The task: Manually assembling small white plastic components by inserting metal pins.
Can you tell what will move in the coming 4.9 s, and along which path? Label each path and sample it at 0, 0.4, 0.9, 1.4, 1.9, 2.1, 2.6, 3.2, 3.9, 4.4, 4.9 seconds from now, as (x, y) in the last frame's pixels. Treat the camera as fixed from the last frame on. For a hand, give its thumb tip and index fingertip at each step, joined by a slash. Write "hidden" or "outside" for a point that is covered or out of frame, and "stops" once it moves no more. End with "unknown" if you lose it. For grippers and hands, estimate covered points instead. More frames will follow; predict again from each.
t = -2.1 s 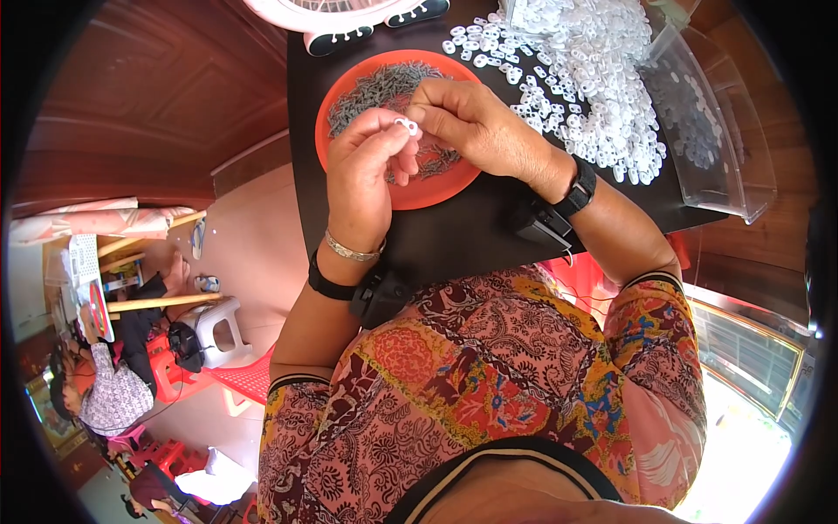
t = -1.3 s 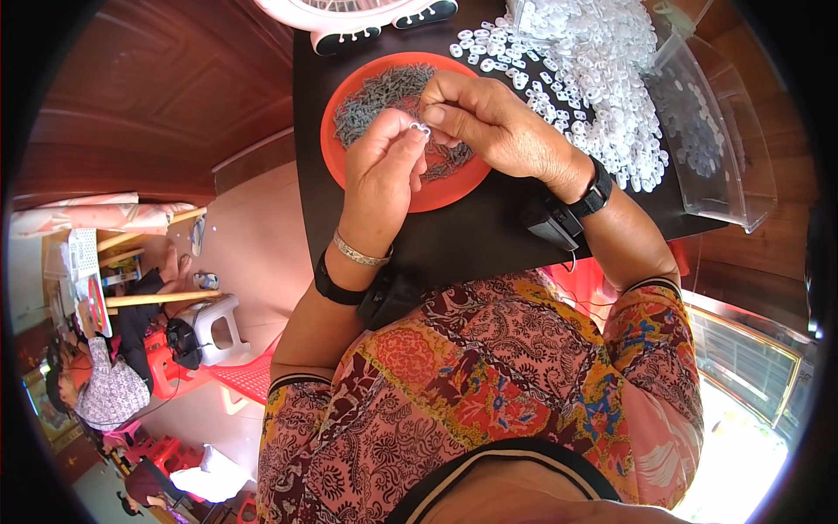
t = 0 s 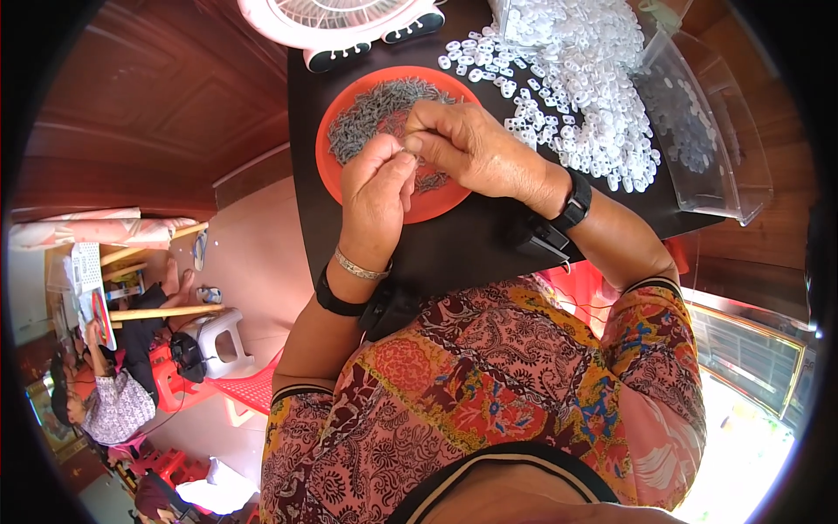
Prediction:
white plastic clip piece: hidden (406, 143) (403, 142) (389, 133) (397, 136) (390, 136) (391, 138) (395, 137) (404, 145) stops
white plastic clip piece: hidden hidden (444, 88) (408, 139) (418, 119) (413, 121) (411, 140) (409, 121) (405, 128) (401, 134) (403, 135)
small metal pin: hidden (405, 132) (402, 132) (388, 124) (398, 125) (391, 125) (392, 127) (396, 128) (407, 137) hidden hidden
left hand: (409, 149)/(412, 170) (396, 141)/(410, 154) (392, 143)/(409, 155) (380, 135)/(397, 142) (387, 138)/(400, 151) (386, 136)/(398, 152) (378, 138)/(391, 152) (392, 140)/(397, 156) (403, 148)/(404, 161) (402, 147)/(405, 161) (393, 138)/(405, 149)
right hand: (410, 140)/(426, 144) (478, 67)/(476, 59) (450, 83)/(439, 80) (418, 138)/(397, 131) (423, 112)/(409, 112) (421, 119)/(405, 113) (415, 132)/(404, 133) (418, 117)/(409, 118) unknown

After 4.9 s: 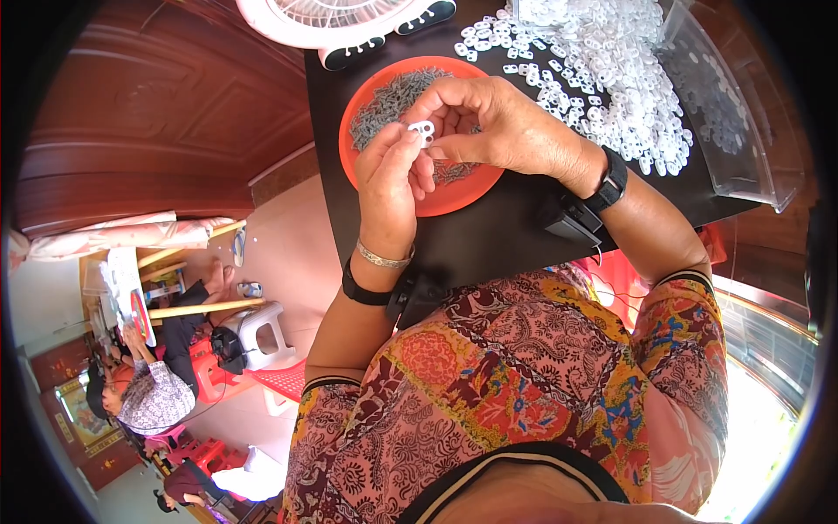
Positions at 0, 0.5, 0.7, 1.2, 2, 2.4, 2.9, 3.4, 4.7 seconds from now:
white plastic clip piece: (424, 138) (427, 142) (428, 141) (431, 141) (436, 143) (424, 136) (429, 147) (435, 121) hidden
white plastic clip piece: (422, 127) (426, 133) (427, 131) (430, 134) (434, 139) (424, 131) (429, 143) (435, 117) hidden
left hand: (412, 130)/(426, 140) (408, 131)/(426, 143) (407, 128)/(425, 148) (398, 139)/(419, 162) (416, 138)/(432, 145) (405, 133)/(422, 147) (408, 136)/(429, 152) (407, 131)/(428, 144) (417, 136)/(434, 152)
right hand: (434, 152)/(417, 132) (429, 163)/(413, 125) (430, 163)/(416, 132) (422, 162)/(422, 152) (432, 162)/(421, 139) (425, 160)/(419, 128) (427, 168)/(427, 140) (439, 136)/(436, 108) (464, 43)/(473, 29)

